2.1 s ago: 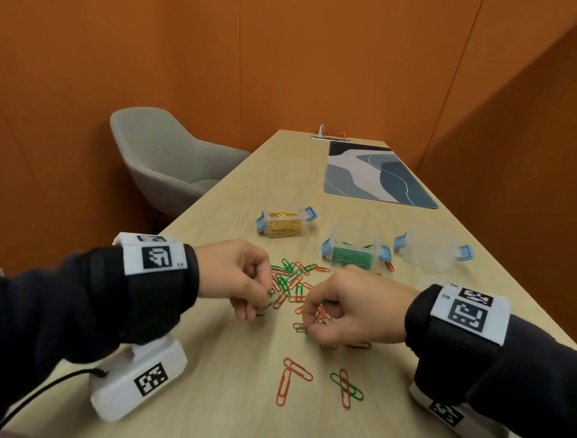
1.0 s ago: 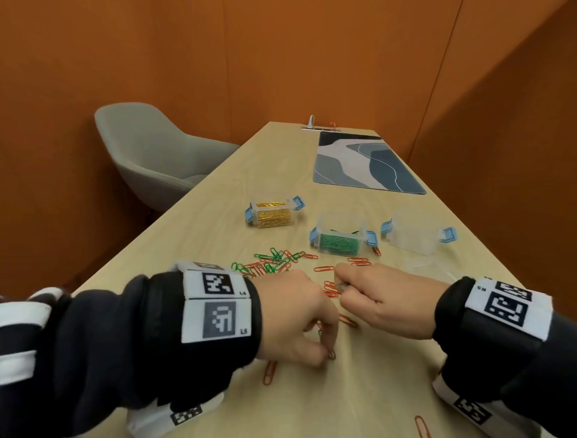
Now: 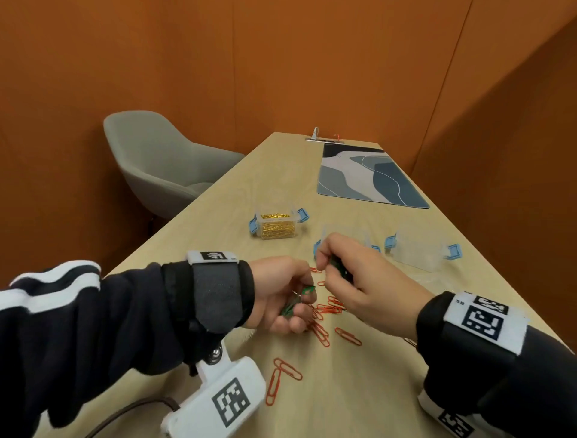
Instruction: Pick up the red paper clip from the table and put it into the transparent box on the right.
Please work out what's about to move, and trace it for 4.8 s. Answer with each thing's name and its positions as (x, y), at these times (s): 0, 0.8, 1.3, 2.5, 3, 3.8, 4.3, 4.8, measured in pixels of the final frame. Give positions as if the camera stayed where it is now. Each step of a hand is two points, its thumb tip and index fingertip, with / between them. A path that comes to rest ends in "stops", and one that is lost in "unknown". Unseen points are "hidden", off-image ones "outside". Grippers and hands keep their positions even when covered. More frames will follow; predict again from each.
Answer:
left hand: (313, 286)/(307, 298) (279, 268)/(280, 261) (268, 231)/(263, 243) (261, 248)/(261, 250) (276, 262)/(268, 260) (256, 233)/(251, 238) (266, 261)/(253, 267) (356, 213)/(353, 221)
right hand: (324, 265)/(319, 270) (302, 264)/(287, 258) (300, 256)/(289, 257) (283, 287)/(283, 279) (286, 290)/(289, 290) (280, 272)/(275, 266) (288, 263)/(288, 266) (354, 220)/(349, 215)

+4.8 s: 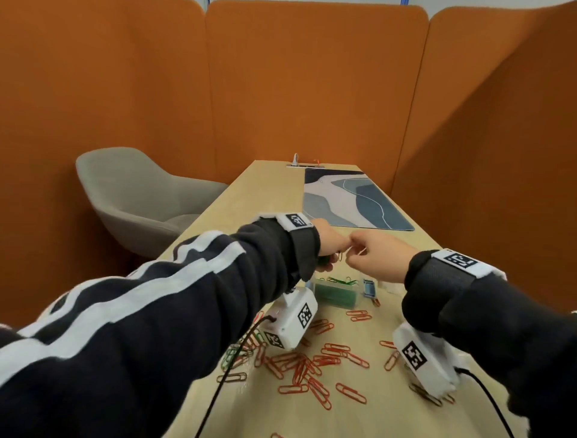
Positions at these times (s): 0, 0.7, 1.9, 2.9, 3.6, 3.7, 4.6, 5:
bunch of green paper clips: (231, 350) (232, 350) (219, 339) (221, 319) hidden hidden hidden hidden
few green paper clips: (261, 335) (261, 335) (261, 335) (261, 335) (261, 335) (261, 335) (235, 343) (245, 352)
left hand: (345, 249)/(342, 259) (226, 342)/(238, 335) (221, 333)/(222, 328) (214, 315)/(228, 318) (236, 317)/(228, 337) (239, 329)/(233, 332) (218, 315)/(224, 330) (229, 342)/(231, 337)
right hand: (343, 255)/(337, 250) (272, 324)/(254, 322) (271, 329)/(265, 330) (274, 312)/(263, 307) (276, 321)/(275, 324) (271, 317)/(265, 318) (242, 340)/(225, 339) (248, 339)/(237, 342)

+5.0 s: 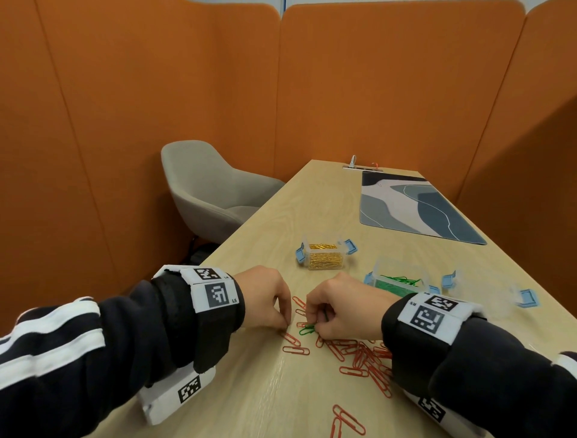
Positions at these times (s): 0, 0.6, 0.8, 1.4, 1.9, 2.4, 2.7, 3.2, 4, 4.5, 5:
bunch of red paper clips: (364, 358) (364, 358) (364, 358) (364, 358) (364, 358) (364, 358) (364, 358) (375, 354) (365, 345) (382, 352) (384, 353)
few green paper clips: (307, 330) (308, 332) (311, 337) (383, 266) hidden hidden hidden hidden hidden hidden hidden
left hand: (293, 318)/(294, 315) (297, 317)/(298, 314) (298, 315)/(295, 315) (372, 239)/(377, 253) (372, 247)/(369, 245) (290, 329)/(295, 329) outside (365, 328)/(364, 320) (355, 319)/(332, 293) (388, 319)/(392, 297) (399, 329)/(399, 312)
right hand: (312, 318)/(301, 320) (305, 326)/(296, 325) (308, 336)/(302, 333) (384, 271)/(385, 274) (447, 285)/(446, 276) (491, 421)/(483, 391) outside outside/(454, 428) (470, 406)/(461, 345) (432, 338)/(433, 313) (402, 342)/(395, 317)

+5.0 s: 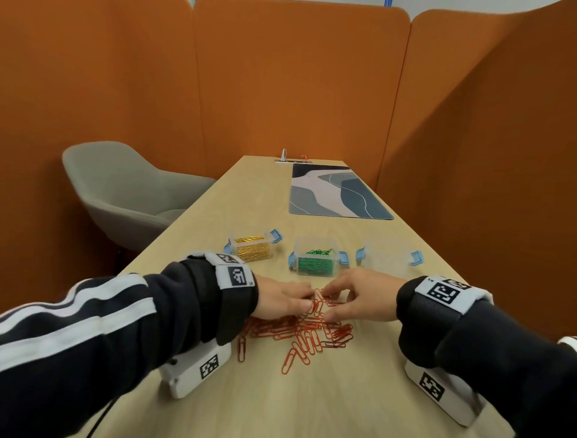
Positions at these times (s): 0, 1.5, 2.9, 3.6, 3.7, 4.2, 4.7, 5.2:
bunch of red paper clips: (307, 327) (299, 335) (299, 335) (307, 327) (307, 325) (324, 279) hidden hidden
left hand: (316, 303)/(319, 288) (291, 297)/(297, 296) (254, 374)/(260, 335) (317, 368)/(312, 309) (316, 343)/(309, 312) (321, 277)/(323, 274) (335, 272)/(335, 267) (284, 362)/(298, 305)
right hand: (319, 314)/(315, 293) (366, 227)/(365, 227) (332, 364)/(320, 306) (303, 346)/(301, 309) (304, 330)/(303, 319) (334, 281)/(333, 282) (353, 297)/(348, 283) (340, 373)/(316, 299)

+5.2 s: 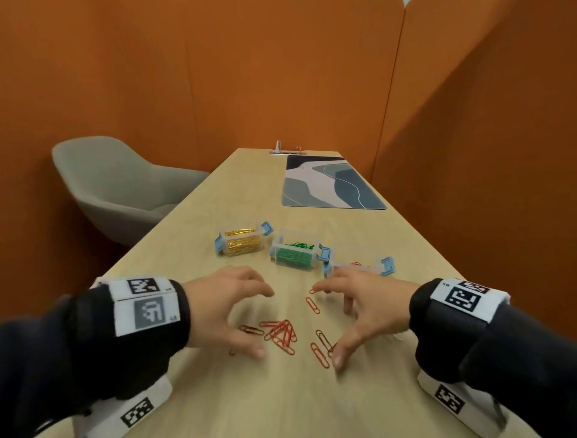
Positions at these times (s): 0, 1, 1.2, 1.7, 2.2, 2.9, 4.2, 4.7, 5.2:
small bunch of red paper clips: (280, 334) (287, 343) (285, 344) (281, 341) (347, 241) hidden hidden hidden hidden
few red paper clips: hidden hidden hidden hidden (309, 354) (300, 355) (287, 368) (295, 363) (295, 356)
left hand: (272, 352)/(287, 296) (288, 355)/(303, 326) (260, 373)/(295, 331) (277, 340)/(282, 334) (351, 244)/(349, 242) (290, 339)/(305, 342) (270, 356)/(281, 345) (302, 397)/(291, 339) (284, 360)/(290, 350)
right hand: (327, 361)/(306, 289) (292, 344)/(289, 323) (313, 375)/(286, 327) (316, 343)/(313, 344) (355, 237)/(359, 230) (311, 384)/(300, 360) (299, 384)/(283, 356) (290, 387)/(291, 343) (297, 365)/(302, 354)

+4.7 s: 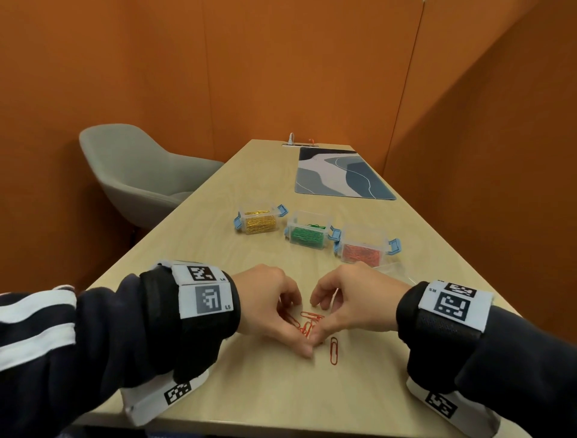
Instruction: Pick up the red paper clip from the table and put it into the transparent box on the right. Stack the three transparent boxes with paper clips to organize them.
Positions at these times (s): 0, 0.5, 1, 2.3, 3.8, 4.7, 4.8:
transparent box with green paper clips: (309, 232) (309, 232) (309, 232) (309, 232) hidden (347, 231) (347, 233)
transparent box for red paper clips: (363, 250) (363, 250) (363, 250) (363, 250) (360, 256) (327, 274) (325, 275)
few red paper clips: (307, 324) (306, 320) (335, 287) hidden hidden hidden hidden
left hand: (313, 347)/(304, 304) (297, 320)/(303, 313) (294, 305)/(301, 300) (292, 323)/(294, 310) (326, 245)/(333, 214) (338, 254)/(355, 222) (335, 258)/(352, 228)
right hand: (304, 338)/(304, 306) (309, 324)/(314, 317) (334, 291)/(341, 293) (342, 322)/(346, 316) (358, 252)/(361, 219) (348, 280)/(338, 245) (347, 279)/(339, 247)

